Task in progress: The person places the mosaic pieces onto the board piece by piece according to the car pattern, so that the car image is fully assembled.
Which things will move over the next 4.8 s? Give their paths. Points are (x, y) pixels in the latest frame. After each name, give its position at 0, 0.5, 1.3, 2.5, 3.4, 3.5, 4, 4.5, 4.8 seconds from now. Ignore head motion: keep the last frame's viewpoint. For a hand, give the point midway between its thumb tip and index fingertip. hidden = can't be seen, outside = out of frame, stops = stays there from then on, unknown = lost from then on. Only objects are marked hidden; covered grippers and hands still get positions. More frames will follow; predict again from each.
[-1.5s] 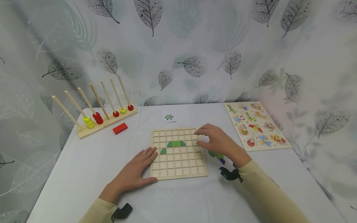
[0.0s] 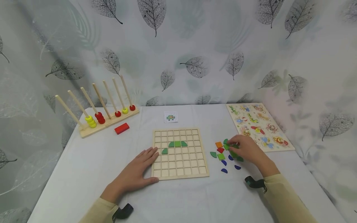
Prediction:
light green square tile: (226, 147) (227, 148) (227, 147) (210, 139) (194, 139) (192, 139) (182, 142) (175, 145) (172, 147)
right hand: (229, 147) (229, 149) (229, 149) (211, 141) (195, 141) (194, 141) (183, 143) (176, 147) (173, 149)

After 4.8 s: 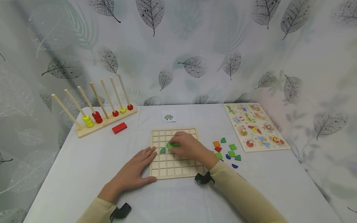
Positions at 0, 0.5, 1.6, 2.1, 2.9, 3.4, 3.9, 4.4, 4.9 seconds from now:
orange square tile: (216, 144) (216, 144) (216, 144) (216, 144) (216, 144) (216, 144) (215, 142) (213, 140) (204, 138)
right hand: (171, 148) (170, 151) (185, 142) (204, 136) (220, 140) (218, 144) (218, 144) (215, 142) (206, 140)

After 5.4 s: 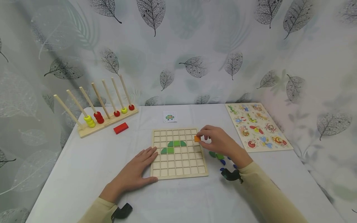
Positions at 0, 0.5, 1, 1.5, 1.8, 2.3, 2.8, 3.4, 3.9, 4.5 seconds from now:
orange square tile: (197, 139) (189, 141) (182, 144) (178, 148) stops
right hand: (200, 140) (192, 143) (184, 146) (180, 149) (179, 150) (179, 151) (184, 147) (204, 141) (216, 141) (221, 144)

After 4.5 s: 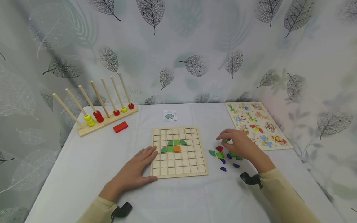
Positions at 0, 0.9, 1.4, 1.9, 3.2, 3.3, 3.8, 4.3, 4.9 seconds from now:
red quarter-circle tile: (219, 149) (219, 148) (219, 146) (217, 142) (200, 140) (199, 140) (190, 143) (186, 145) (184, 148)
right hand: (221, 143) (220, 150) (220, 149) (218, 144) (201, 142) (199, 142) (191, 145) (187, 147) (184, 150)

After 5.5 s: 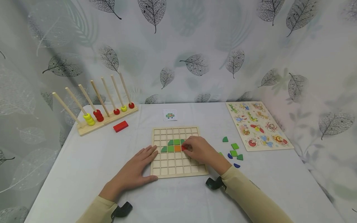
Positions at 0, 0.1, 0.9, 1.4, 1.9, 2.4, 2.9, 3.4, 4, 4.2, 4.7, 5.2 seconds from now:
dark green quarter-circle tile: (225, 139) (225, 139) (225, 139) (225, 139) (225, 139) (225, 139) (225, 141) (223, 140) (220, 139) (217, 138) (210, 137) (203, 139)
right hand: (185, 150) (185, 150) (202, 137) (214, 133) (224, 134) (226, 139) (227, 142) (224, 142) (222, 140) (218, 139) (212, 139) (204, 141)

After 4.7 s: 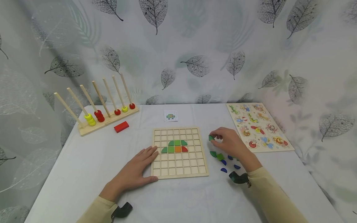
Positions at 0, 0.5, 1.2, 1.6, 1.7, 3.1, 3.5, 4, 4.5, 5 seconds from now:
dark green quarter-circle tile: (211, 138) (204, 140) (195, 143) (192, 146) stops
right hand: (212, 140) (205, 142) (196, 145) (193, 147) (192, 148) (200, 141) (211, 141) (216, 147) (214, 156) (213, 156)

